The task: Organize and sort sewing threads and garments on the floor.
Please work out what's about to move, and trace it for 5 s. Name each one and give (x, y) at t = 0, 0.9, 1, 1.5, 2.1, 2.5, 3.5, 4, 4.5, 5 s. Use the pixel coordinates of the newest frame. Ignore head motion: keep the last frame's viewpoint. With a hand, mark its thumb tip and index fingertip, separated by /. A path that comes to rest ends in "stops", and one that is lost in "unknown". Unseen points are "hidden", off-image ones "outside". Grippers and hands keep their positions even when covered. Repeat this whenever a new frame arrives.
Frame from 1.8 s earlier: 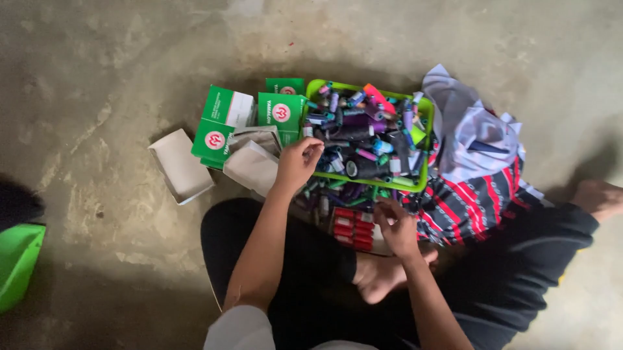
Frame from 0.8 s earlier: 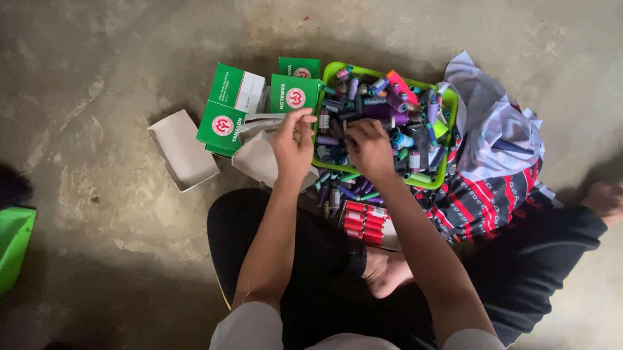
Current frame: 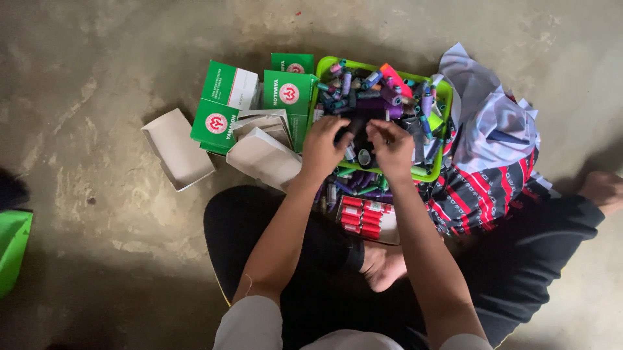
large black thread cone: (352, 128) (343, 123) (341, 120) (354, 138) (389, 142) (369, 150) (419, 126) (368, 119) stops
large black thread cone: (365, 154) (365, 154) (365, 154) (365, 154) (365, 154) (365, 154) (365, 154) (365, 154) (374, 156) (374, 144)
left hand: (351, 133)/(348, 123) (347, 129)/(345, 108) (350, 125)/(342, 107) (363, 139)/(363, 119) (374, 152)/(377, 152) (363, 135)/(367, 127) (354, 127)/(354, 128) (345, 134)/(355, 131) (348, 147)/(358, 138) (361, 153)/(359, 130)
right hand: (371, 128)/(372, 122) (346, 141)/(340, 131) (352, 140)/(349, 132) (361, 161)/(374, 136) (402, 149)/(383, 145) (364, 162)/(380, 143) (420, 139)/(431, 134) (390, 147)/(397, 141) (374, 172)/(380, 148) (374, 164)/(393, 136)

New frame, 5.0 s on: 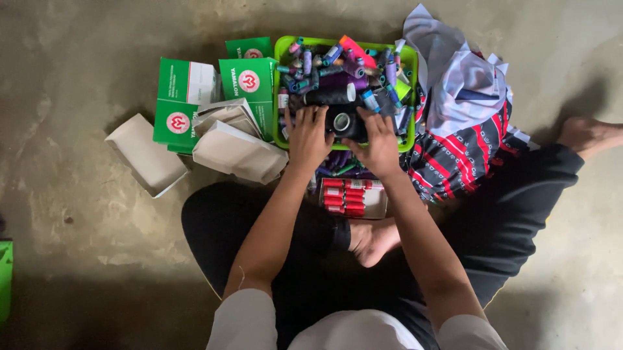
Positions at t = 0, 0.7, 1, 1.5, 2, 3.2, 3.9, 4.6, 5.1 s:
large black thread cone: (331, 95) (336, 110) (316, 86) (318, 93) (330, 109) (337, 106) stops
large black thread cone: (343, 122) (401, 117) (385, 114) (335, 130) (341, 135) stops
large black thread cone: hidden hidden hidden hidden hidden hidden (385, 112) (394, 103) (391, 106)
large purple thread cone: (342, 82) (342, 82) (342, 82) (342, 82) (342, 82) (335, 89) (328, 82) stops
left hand: (331, 133)/(325, 109) (330, 119)/(317, 101) (294, 94)/(293, 90) (298, 96)/(285, 83) (311, 102)/(306, 87) (339, 114)/(332, 88) (333, 108)/(321, 84) (331, 107)/(323, 86) (331, 109)/(325, 90)
right hand: (345, 142)/(358, 111) (414, 114)/(410, 116) (384, 118)/(397, 111) (345, 144)/(338, 121) (369, 99)/(372, 86) (355, 114)/(349, 97) (375, 84)/(396, 69) (357, 110)/(353, 96) (394, 55)/(401, 63)

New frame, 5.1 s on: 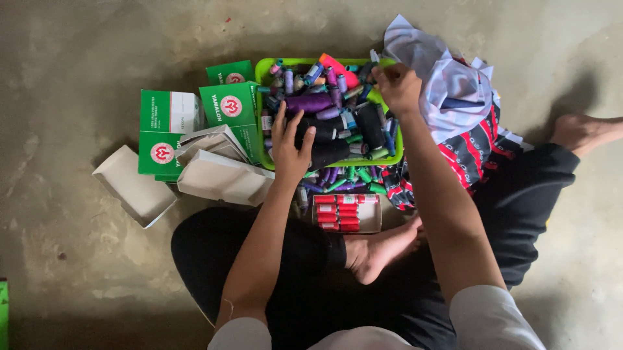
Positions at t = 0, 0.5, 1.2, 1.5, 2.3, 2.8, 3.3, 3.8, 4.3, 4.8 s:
neon yellow thread spool: (381, 101) (381, 101) (381, 101) (381, 101) (381, 101) (383, 97) (402, 96) (321, 113) (318, 112) (310, 113)
small teal spool with pink core: (375, 62) (386, 74) (346, 150) (361, 123) stops
left hand: (312, 131)/(304, 111) (311, 127)/(300, 110) (340, 150)/(341, 142) (335, 150)/(320, 121) (343, 150)/(347, 147) stops
right hand: (374, 69)/(382, 76) (388, 94)/(385, 90) (351, 154)/(353, 146) (367, 144)/(367, 140) (364, 135)/(388, 123) (389, 108)/(390, 104) (420, 108)/(420, 106) (347, 119)/(347, 116) (343, 113)/(348, 105) (394, 130)/(393, 125)

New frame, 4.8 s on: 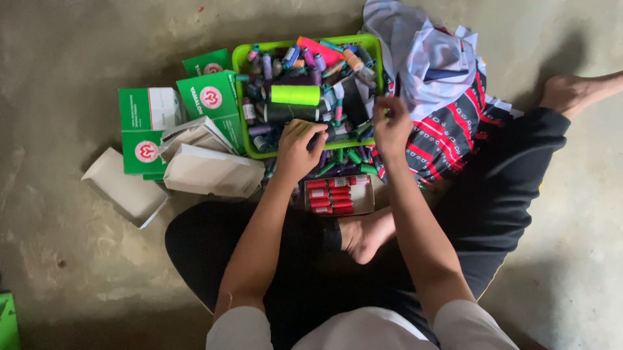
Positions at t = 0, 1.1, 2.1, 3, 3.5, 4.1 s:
white and black fabric scrap: hidden hidden (366, 82) (350, 140) (362, 146) (336, 167)
left hand: (325, 133)/(327, 129) (326, 136)/(325, 128) (331, 139)/(334, 131) (346, 158)/(342, 169) (327, 160)/(352, 163) (324, 155)/(329, 132)
right hand: (377, 107)/(375, 102) (362, 106)/(366, 109) (368, 112)/(369, 108) (395, 138)/(384, 145) (381, 141)/(379, 147) (342, 189)/(346, 169)

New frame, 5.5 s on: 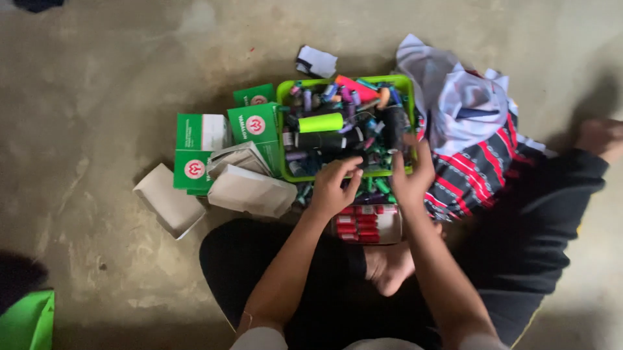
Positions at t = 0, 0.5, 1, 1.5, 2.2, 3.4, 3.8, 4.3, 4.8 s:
large black thread cone: (341, 160) (341, 160) (341, 160) (341, 160) (341, 160) (373, 116) (382, 128) stops
left hand: (362, 171)/(364, 161) (449, 308)/(462, 275) (332, 233)/(326, 227) (339, 238)/(333, 239) (342, 227)/(339, 224) (381, 136)/(356, 125) (393, 166)/(371, 130) (312, 163)/(298, 152) (315, 175)/(294, 157)
right hand: (399, 151)/(405, 138) (396, 254)/(389, 244) (411, 245)/(413, 238) (401, 233)/(405, 225) (403, 233)/(406, 226) (404, 231)/(408, 226) (406, 227)/(408, 224) (403, 229)/(407, 223) (337, 187)/(340, 175)

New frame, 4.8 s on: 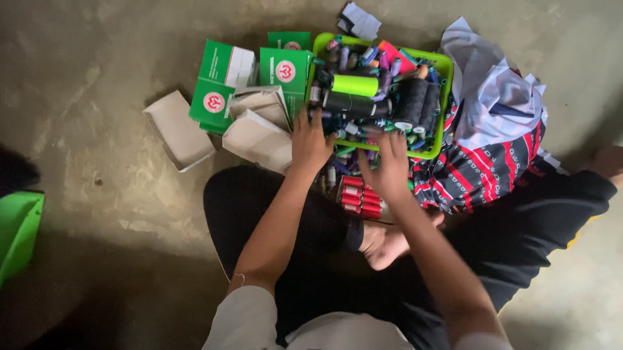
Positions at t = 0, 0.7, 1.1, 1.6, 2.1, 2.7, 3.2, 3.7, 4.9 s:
large black thread cone: (349, 104) (415, 70) (394, 63) (375, 69) (378, 77) (376, 78) stops
large black thread cone: (378, 109) (378, 109) (374, 109) (368, 110) (333, 77) (325, 82) (327, 73) stops
neon yellow thread spool: (354, 86) (439, 64) (412, 45) (388, 50) (387, 56) (386, 58) (387, 63) stops
left hand: (335, 134)/(318, 110) (338, 131)/(327, 104) (359, 130)/(354, 104) (363, 120)/(352, 106) (326, 92)/(318, 84) (340, 103)/(320, 94) (329, 99)/(317, 80) (325, 97)/(318, 79) (330, 97)/(323, 77)
right hand: (358, 148)/(365, 136) (401, 85)/(439, 64) (385, 79)/(423, 46) (370, 83)/(389, 48) (374, 92)/(386, 61) (372, 94)/(385, 63) (373, 97)/(386, 64) (361, 129)/(358, 110) (345, 126)/(337, 106)

